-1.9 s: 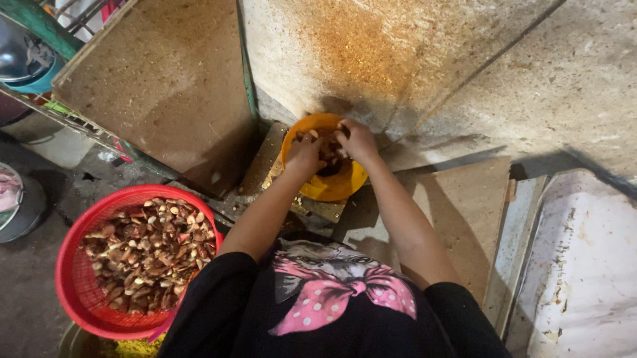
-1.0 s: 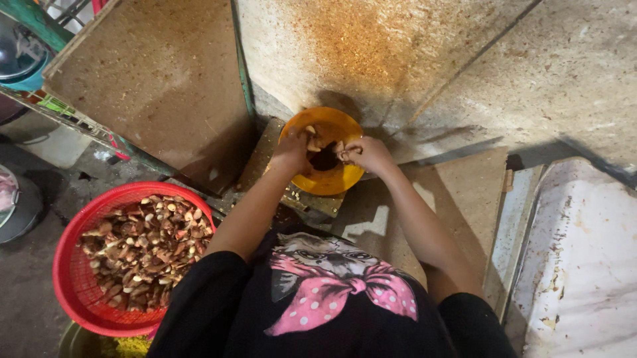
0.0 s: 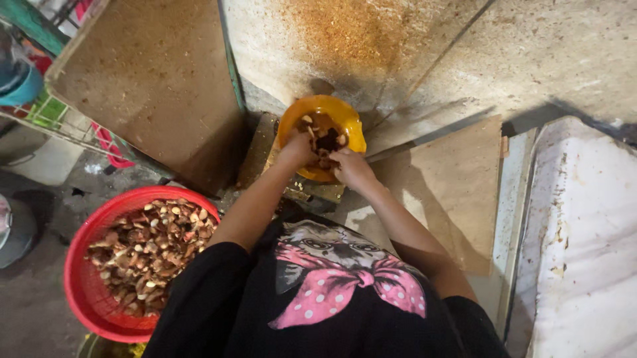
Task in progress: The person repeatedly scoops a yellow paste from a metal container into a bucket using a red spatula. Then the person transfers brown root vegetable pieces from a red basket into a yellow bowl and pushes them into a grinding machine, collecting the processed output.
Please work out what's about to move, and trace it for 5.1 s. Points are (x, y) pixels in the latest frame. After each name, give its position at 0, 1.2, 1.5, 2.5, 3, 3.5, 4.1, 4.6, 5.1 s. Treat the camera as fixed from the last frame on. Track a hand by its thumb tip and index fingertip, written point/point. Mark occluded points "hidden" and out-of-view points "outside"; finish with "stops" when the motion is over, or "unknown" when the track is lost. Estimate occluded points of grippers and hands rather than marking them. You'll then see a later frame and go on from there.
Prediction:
handful of brown root pieces: (324, 142) (323, 139) (327, 136) (329, 135) (318, 128) (312, 129) (314, 132) (317, 136) hidden
left hand: (320, 158)/(313, 141) (328, 172)/(321, 144) (328, 169)/(322, 148) (315, 160)/(314, 141) (318, 157)/(318, 141) (309, 143)/(303, 119) (309, 138)/(306, 129) (308, 141)/(313, 126) (262, 144)/(265, 131)
right hand: (338, 168)/(331, 156) (332, 178)/(328, 167) (330, 177)/(327, 164) (350, 147)/(354, 137) (351, 142)/(350, 133) (334, 128)/(338, 114) (323, 133)/(311, 122) (330, 136)/(319, 123) (346, 140)/(341, 128)

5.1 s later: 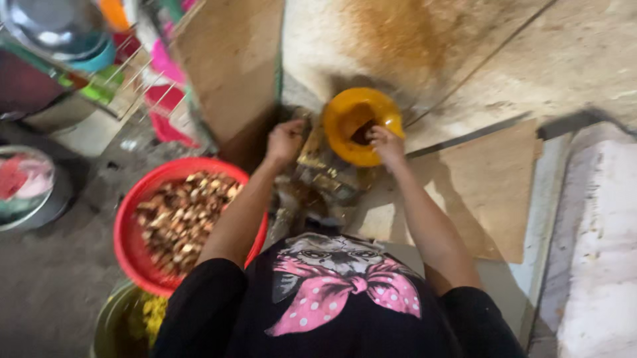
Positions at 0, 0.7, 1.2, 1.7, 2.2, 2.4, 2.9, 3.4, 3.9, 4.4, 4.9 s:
handful of brown root pieces: hidden hidden hidden (149, 212) (136, 206) (141, 204) (202, 159) (343, 104) (340, 107) (345, 111) (352, 117)
left hand: (296, 135)/(300, 123) (157, 232)/(127, 218) (189, 241)/(144, 225) (181, 230)/(158, 215) (164, 231)/(130, 204) (166, 232)/(136, 203) (229, 168)/(203, 145) (361, 115)/(345, 92) (349, 106)/(347, 96) (343, 100)/(339, 97) (346, 126)/(339, 105)
right hand: (376, 139)/(373, 126) (202, 218)/(206, 195) (139, 205)/(165, 176) (146, 211)/(158, 209) (135, 203)/(145, 201) (135, 200)/(143, 197) (196, 140)/(198, 143) (337, 83)/(336, 79) (337, 89)/(342, 86) (348, 100)/(348, 94) (370, 118)/(374, 107)

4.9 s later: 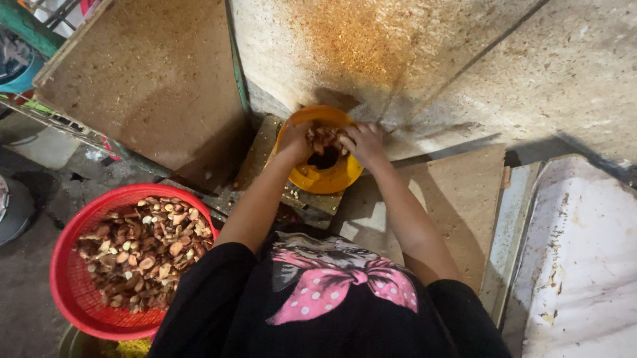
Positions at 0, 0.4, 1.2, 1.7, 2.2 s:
left hand: (319, 148)/(310, 126) (318, 149)/(311, 125) (306, 151)/(315, 129) (311, 169)/(316, 127) (307, 148)/(313, 126)
right hand: (342, 139)/(347, 129) (343, 147)/(349, 136) (337, 177)/(346, 158) (338, 171)/(344, 153) (338, 171)/(343, 154)

